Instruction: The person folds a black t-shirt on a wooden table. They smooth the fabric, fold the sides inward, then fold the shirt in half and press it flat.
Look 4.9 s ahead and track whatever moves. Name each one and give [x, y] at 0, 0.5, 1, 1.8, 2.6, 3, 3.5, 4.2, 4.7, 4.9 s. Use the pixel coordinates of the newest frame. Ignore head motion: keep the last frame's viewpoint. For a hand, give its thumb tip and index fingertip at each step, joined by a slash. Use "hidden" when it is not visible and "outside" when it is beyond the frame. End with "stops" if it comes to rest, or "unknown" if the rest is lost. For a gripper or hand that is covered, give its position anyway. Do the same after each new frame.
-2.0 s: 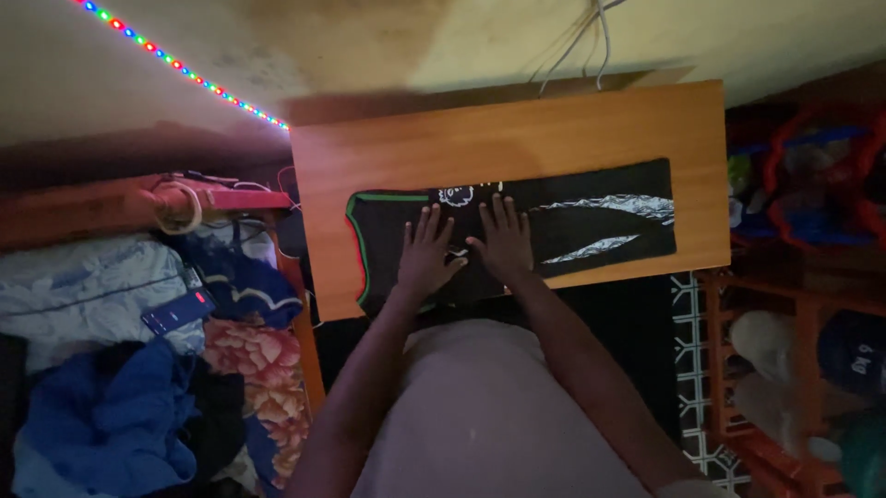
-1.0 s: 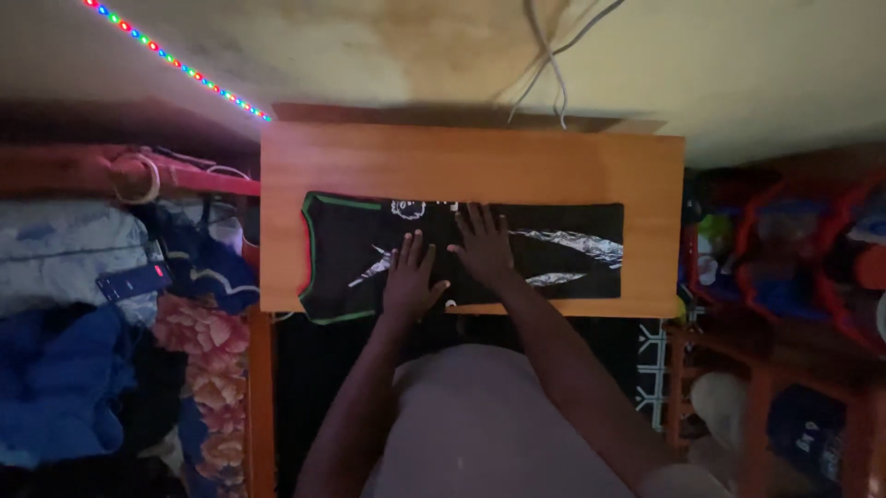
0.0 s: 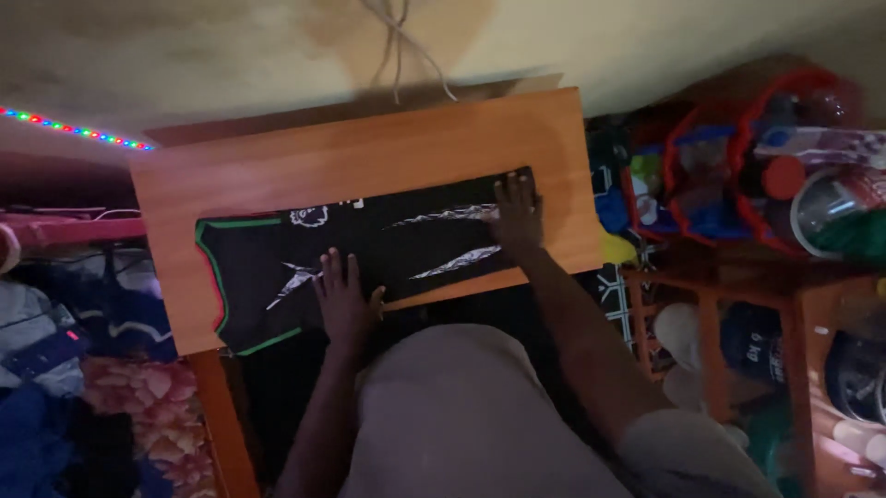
left hand: [382, 288]/[351, 255] [384, 290]/[356, 254] [399, 298]/[378, 258] [400, 295]/[375, 257] [357, 277]/[330, 248] [328, 266]/[293, 235] [287, 269]/[250, 223] [249, 277]/[198, 219] [175, 230]/[150, 206] [172, 211]/[157, 195]
right hand: [478, 218]/[494, 181] [457, 216]/[475, 179] [409, 272]/[409, 231] [442, 262]/[444, 224] [428, 244]/[430, 205] [408, 231]/[414, 194] [316, 256]/[319, 216] [307, 251]/[318, 210] [412, 215]/[428, 187] [425, 190]/[434, 164]

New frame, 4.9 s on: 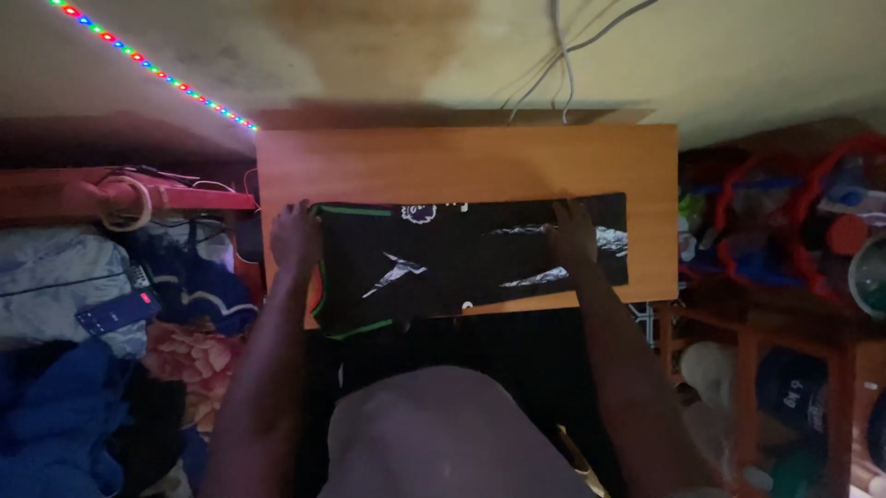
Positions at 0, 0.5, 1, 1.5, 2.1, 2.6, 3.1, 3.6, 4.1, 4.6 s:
black printed t-shirt with green and red trim: [471, 257] [468, 255] [468, 249] [465, 221] [483, 246] stops
left hand: [318, 219]/[307, 202] [316, 211]/[309, 206] [307, 198]/[303, 195] [297, 171]/[293, 165] [388, 339]/[371, 323] [474, 347]/[468, 319] [439, 340]/[440, 335] [450, 334]/[448, 341] [440, 410]/[425, 406] [433, 353]/[425, 341]
right hand: [547, 227]/[560, 203] [592, 196]/[598, 190] [595, 194]/[604, 186] [597, 164]/[605, 153] [540, 297]/[551, 273] [506, 364]/[504, 331] [530, 324]/[543, 327] [509, 341]/[512, 340] [504, 398]/[506, 382] [501, 373]/[506, 370]

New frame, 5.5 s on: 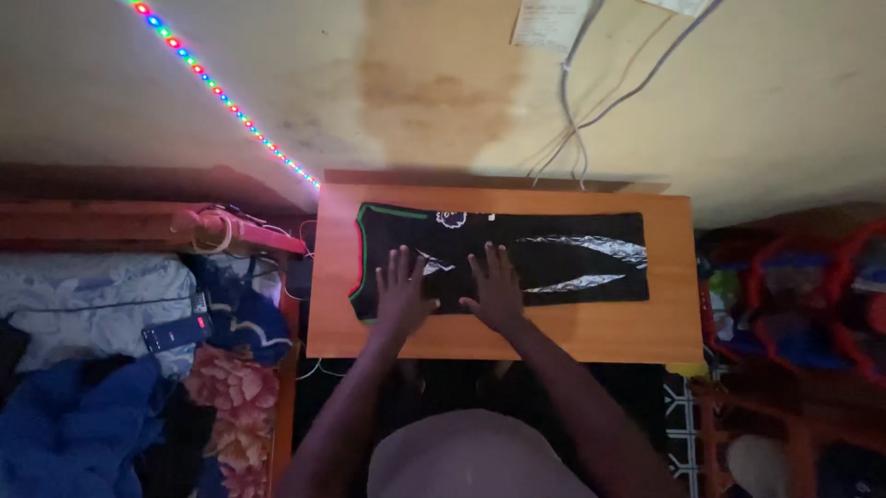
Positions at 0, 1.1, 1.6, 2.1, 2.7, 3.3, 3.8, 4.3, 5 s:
left hand: [438, 304]/[423, 259] [417, 322]/[401, 279] [430, 309]/[411, 268] [457, 301]/[454, 260] [432, 313]/[428, 277] [415, 309]/[391, 274] [470, 313]/[448, 271] [479, 302]/[466, 264] [494, 305]/[474, 261]
right hand: [462, 300]/[472, 255] [467, 337]/[465, 298] [470, 349]/[473, 306] [464, 310]/[479, 272] [511, 318]/[527, 282] [542, 297]/[568, 270] [559, 297]/[586, 268] [573, 281]/[596, 251] [561, 266]/[583, 240]

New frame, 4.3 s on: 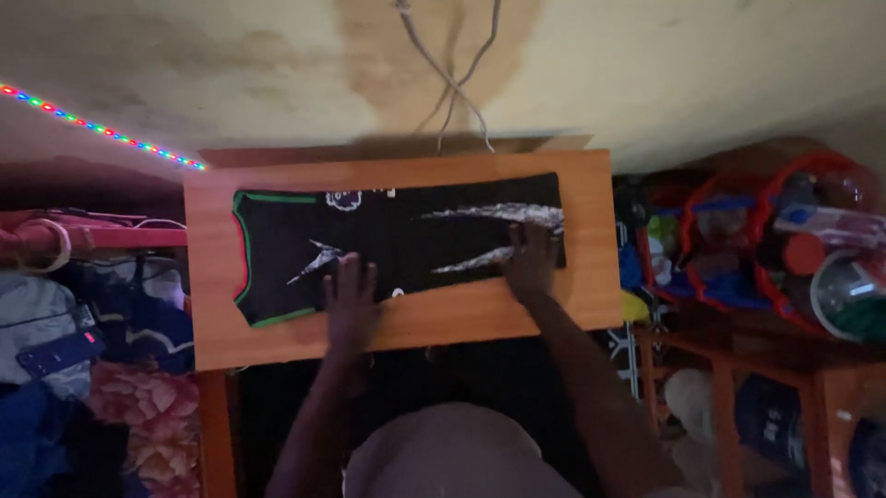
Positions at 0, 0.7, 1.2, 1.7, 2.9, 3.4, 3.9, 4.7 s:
left hand: [392, 302]/[370, 263] [409, 303]/[379, 258] [417, 295]/[390, 255] [439, 287]/[417, 244] [343, 282]/[313, 245] [314, 264]/[285, 228] [268, 242]/[237, 204] [293, 273]/[264, 233]
right hand: [493, 260]/[513, 225] [481, 245]/[500, 213] [506, 246]/[530, 213] [495, 257]/[511, 219] [428, 270]/[445, 236] [323, 257]/[334, 219] [355, 237]/[378, 204] [317, 261]/[335, 222]

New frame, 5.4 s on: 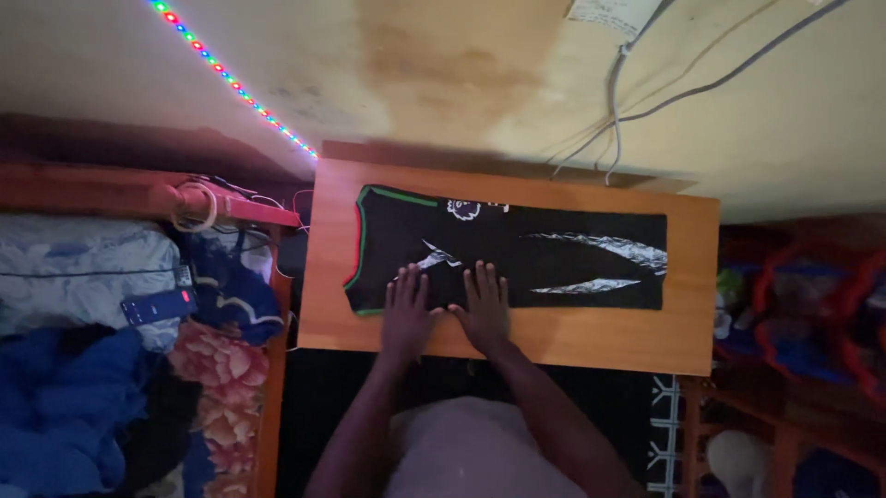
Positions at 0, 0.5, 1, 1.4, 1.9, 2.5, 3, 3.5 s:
left hand: [440, 308]/[422, 272] [434, 329]/[410, 294] [444, 347]/[417, 312] [515, 345]/[497, 306] [514, 347]/[492, 306] [477, 315]/[446, 275] [420, 302]/[391, 268] [425, 293]/[405, 252]
right hand: [452, 308]/[470, 270] [529, 325]/[545, 287] [573, 336]/[592, 303] [544, 341]/[561, 304] [538, 350]/[552, 312] [502, 325]/[515, 287] [517, 314]/[532, 277] [507, 297]/[528, 264]

